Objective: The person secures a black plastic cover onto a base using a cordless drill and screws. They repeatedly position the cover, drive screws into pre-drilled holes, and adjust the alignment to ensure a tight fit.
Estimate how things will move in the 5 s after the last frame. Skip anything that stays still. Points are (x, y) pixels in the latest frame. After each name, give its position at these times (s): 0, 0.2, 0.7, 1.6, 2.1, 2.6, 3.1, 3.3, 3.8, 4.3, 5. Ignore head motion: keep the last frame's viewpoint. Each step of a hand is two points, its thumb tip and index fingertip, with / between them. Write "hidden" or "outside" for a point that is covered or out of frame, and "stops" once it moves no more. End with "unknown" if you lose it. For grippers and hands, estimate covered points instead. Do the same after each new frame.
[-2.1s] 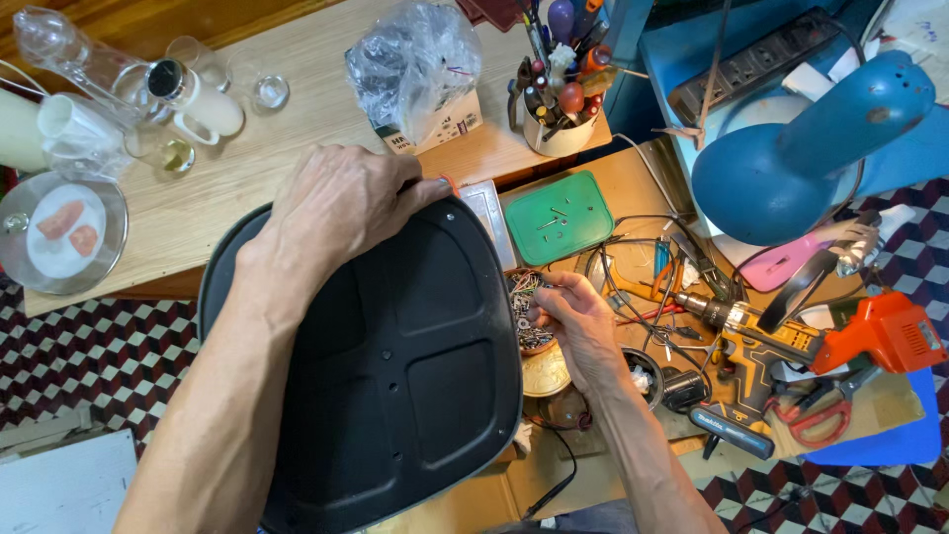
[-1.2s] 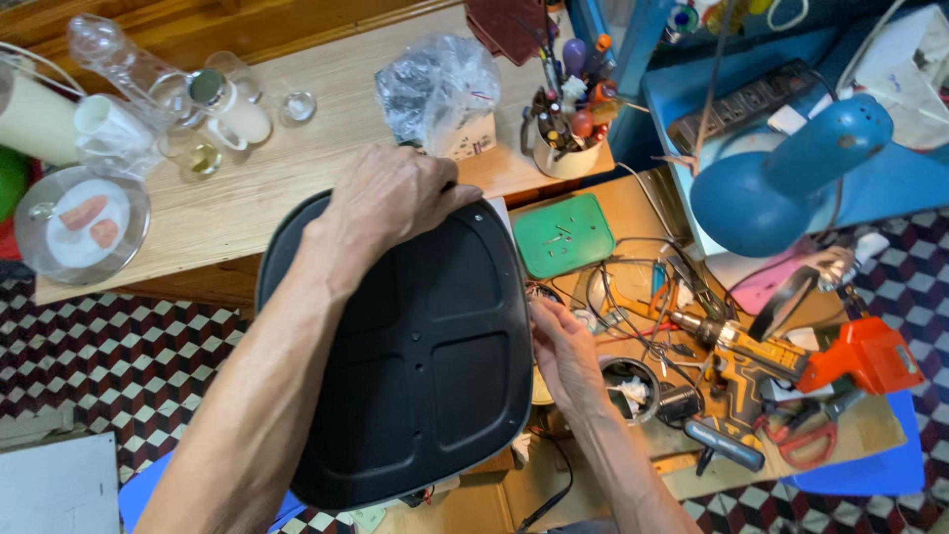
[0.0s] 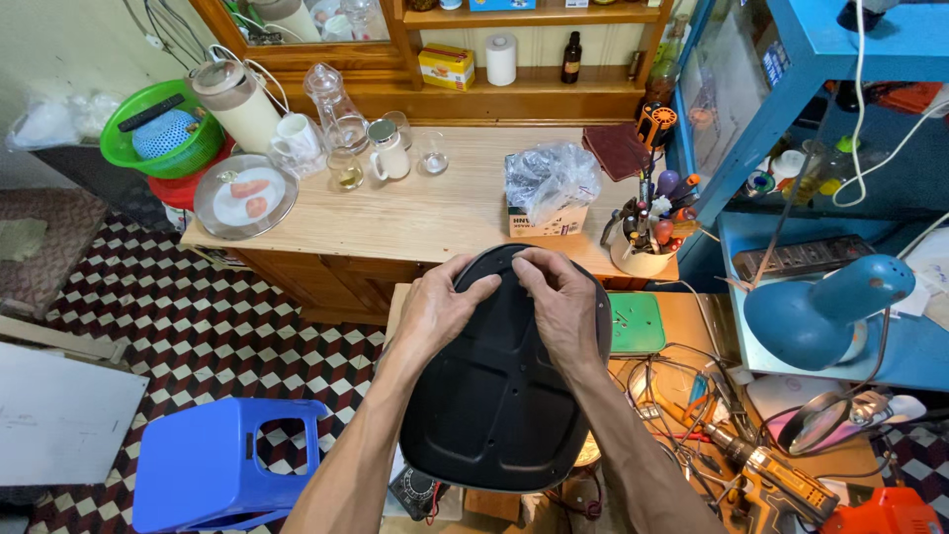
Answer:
black plastic base with cover: (504, 371) (507, 368) (505, 368) (508, 363) (527, 355) (543, 354) (546, 343) (545, 355) (523, 370) stops
yellow and black cordless drill: (783, 478) (783, 478) (783, 478) (783, 478) (783, 478) (763, 483) outside outside (706, 400) (699, 386) (694, 383)
small silver screw: hidden hidden hidden (503, 254) (512, 247) (523, 248) (526, 242) (524, 253) (521, 267) stops
left hand: (496, 283)/(482, 260) (496, 282)/(484, 258) (497, 279)/(485, 255) (496, 279)/(484, 257) (507, 268)/(490, 255) (521, 266)/(508, 250) (522, 259)/(515, 249) (518, 271)/(510, 256) (511, 281)/(501, 264) stops
right hand: (518, 262)/(516, 255) (511, 263)/(511, 254) (507, 261)/(510, 251) (526, 291)/(514, 244) (662, 444)/(655, 449) (716, 497)/(719, 500) outside outside/(825, 514) (652, 421)/(652, 401) (646, 414)/(650, 393) (643, 409)/(646, 386)

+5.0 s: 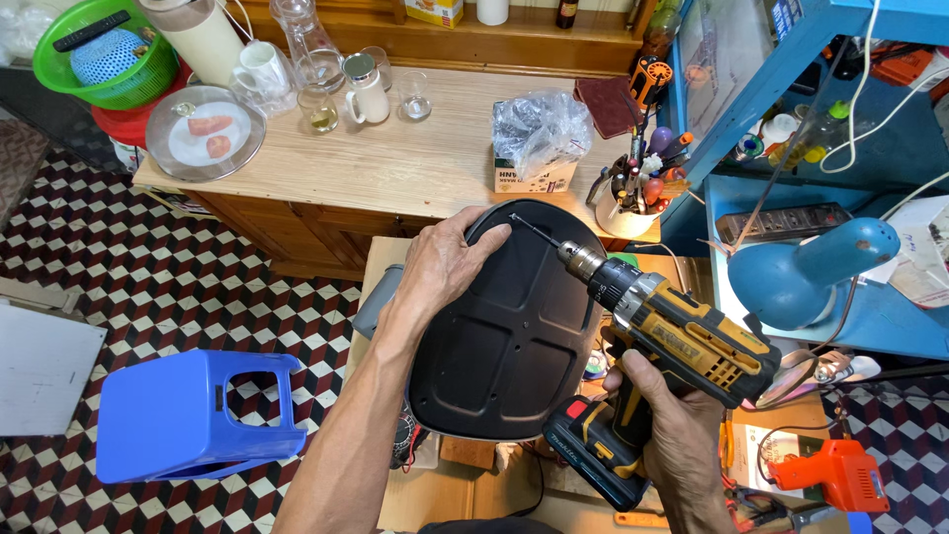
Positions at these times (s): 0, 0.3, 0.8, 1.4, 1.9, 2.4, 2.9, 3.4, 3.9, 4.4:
black plastic base with cover: (510, 322) (510, 322) (511, 324) (512, 331) (514, 328) (514, 329) (512, 330) (513, 325) (507, 324) (525, 268)
yellow and black cordless drill: (685, 338) (690, 332) (711, 291) (715, 279) (713, 279) (714, 285) (712, 285) (715, 299) (760, 348) (767, 447)
small silver screw: (513, 217) (511, 218) (514, 220) (519, 225) (517, 224) (517, 226) (517, 226) (515, 222) (542, 225) (544, 300)
left hand: (505, 233)/(495, 215) (503, 233)/(493, 215) (506, 237)/(496, 219) (514, 243)/(502, 219) (509, 243)/(497, 216) (513, 245)/(494, 216) (514, 246)/(496, 219) (508, 240)/(497, 217) (496, 240)/(478, 207) (502, 183)/(487, 160)
right hand: (634, 363)/(636, 342) (627, 359)/(632, 342) (653, 329)/(659, 320) (661, 320)/(670, 304) (657, 321)/(666, 299) (656, 321)/(662, 313) (654, 326)/(660, 315) (654, 335)/(652, 320) (690, 376)/(694, 346) (699, 473)/(701, 440)

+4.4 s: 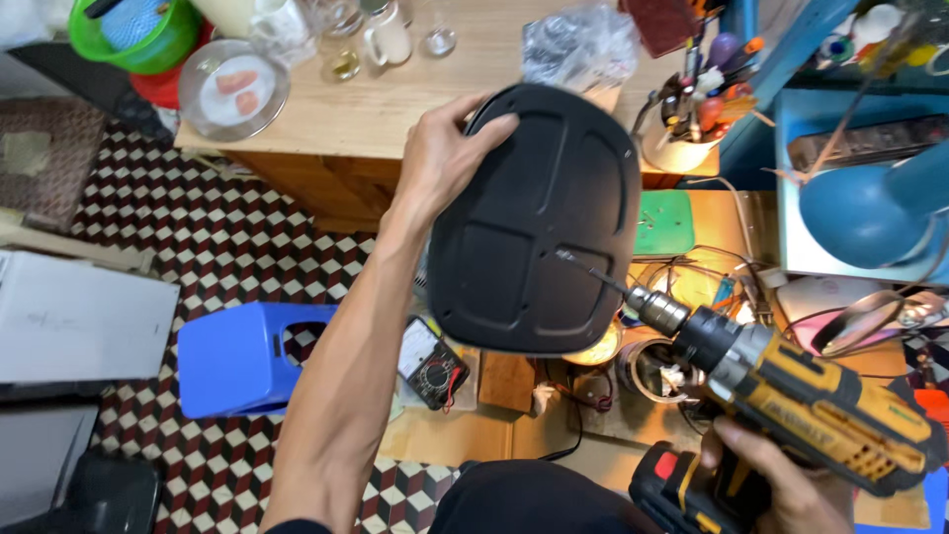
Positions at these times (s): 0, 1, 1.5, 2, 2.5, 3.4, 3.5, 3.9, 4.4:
black plastic base with cover: (540, 220) (547, 210) (543, 210) (540, 259) (566, 275) (609, 300) (614, 310) (610, 297) (622, 294)
yellow and black cordless drill: (813, 411) (686, 413) (674, 406) (668, 356) (706, 411) (735, 448) (740, 438) (751, 398) (753, 399)
small silver screw: (564, 254) (458, 304) (457, 301) (437, 310) (480, 308) (545, 317) (546, 324) (551, 335) (588, 351)
left hand: (508, 125)/(493, 101) (509, 107)/(498, 88) (507, 107)/(490, 90) (500, 170)/(493, 138) (560, 189)/(559, 163) (572, 225)/(583, 224) (542, 292)/(550, 265) (570, 338)/(533, 330) (578, 349)/(543, 313)
right hand: (732, 436)/(737, 401) (630, 447)/(640, 409) (620, 433)/(629, 394) (631, 414)/(636, 372) (652, 452)/(663, 405) (675, 470)/(671, 444) (678, 459)/(672, 450) (705, 442)/(692, 423) (728, 442)/(718, 405)

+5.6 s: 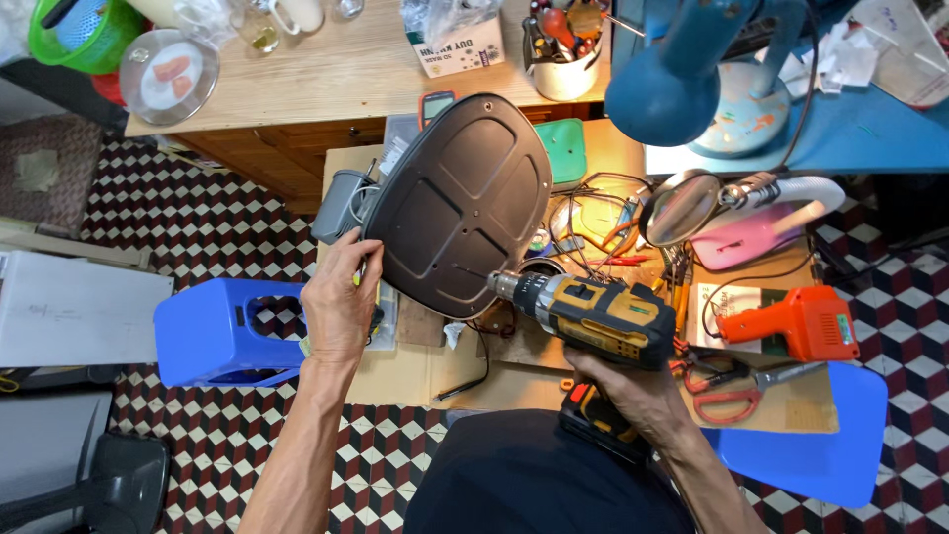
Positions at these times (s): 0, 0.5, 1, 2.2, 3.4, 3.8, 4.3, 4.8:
yellow and black cordless drill: (605, 319) (593, 312) (550, 296) (546, 303) (528, 310) (534, 306) (653, 339) (669, 330)
left hand: (378, 252)/(372, 239) (390, 248)/(364, 234) (392, 258)/(375, 233) (390, 259)/(372, 234) (393, 265)/(375, 239) (394, 264)/(375, 238) (391, 253)/(376, 241) (391, 243)/(372, 222)
right hand: (573, 358)/(574, 342) (556, 348)/(556, 329) (512, 340)/(512, 329) (510, 344)/(509, 335) (497, 347)/(494, 327) (501, 341)/(498, 324) (598, 365)/(605, 355) (623, 339)/(623, 327)

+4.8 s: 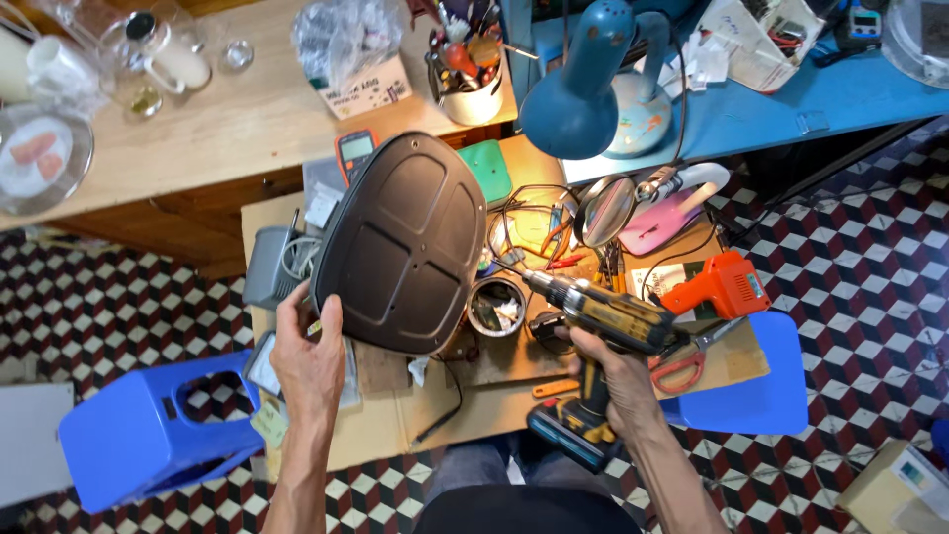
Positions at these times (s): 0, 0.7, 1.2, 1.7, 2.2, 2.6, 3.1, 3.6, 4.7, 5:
black plastic base with cover: (409, 246) (390, 268) (409, 295) (417, 283) (417, 283) (417, 283) (417, 283) (417, 283) (409, 281) (408, 281)
blue desk lamp: (578, 92) (578, 92) (578, 92) (578, 92) (578, 92) (569, 96) (559, 93) stops
left hand: (334, 299)/(309, 283) (348, 253)/(320, 210) (378, 276)/(348, 233) (459, 204)/(439, 165) (564, 119)/(527, 41) (598, 94)/(570, 19) (597, 93)/outside (459, 152)/(421, 109) (421, 186)/(397, 203) (423, 186)/(396, 204)

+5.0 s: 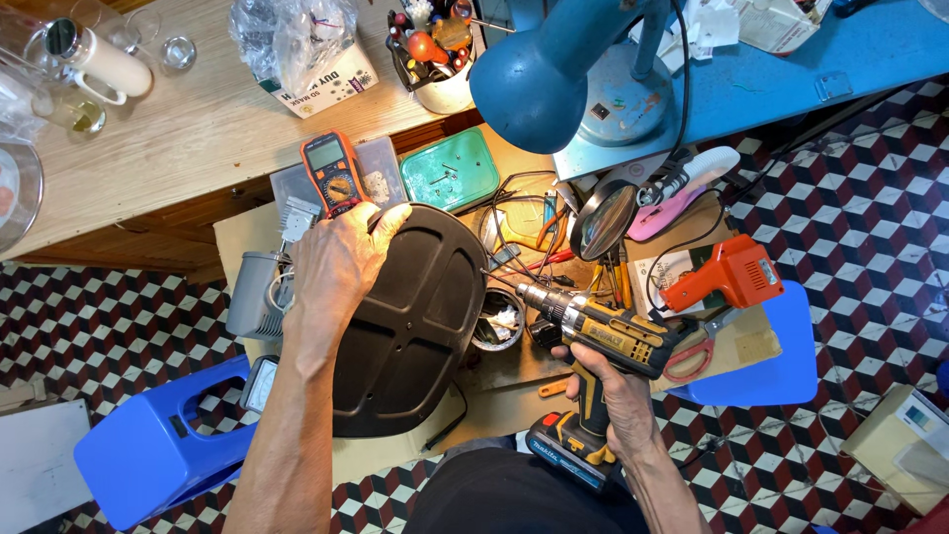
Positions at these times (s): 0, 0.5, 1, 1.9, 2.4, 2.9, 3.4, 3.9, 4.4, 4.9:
left hand: (405, 210)/(378, 228) (406, 210)/(380, 228) (404, 209)/(379, 229) (416, 240)/(373, 232) (458, 236)/(434, 202) (469, 263)/(454, 236) stops
right hand: (580, 353)/(575, 337) (579, 352)/(575, 335) (570, 357)/(564, 344) (572, 355)/(568, 346) (579, 355)/(574, 337) (581, 349)/(573, 334) (577, 351)/(570, 341) (574, 353)/(568, 345) (583, 344)/(577, 331) (592, 336)/(584, 328)

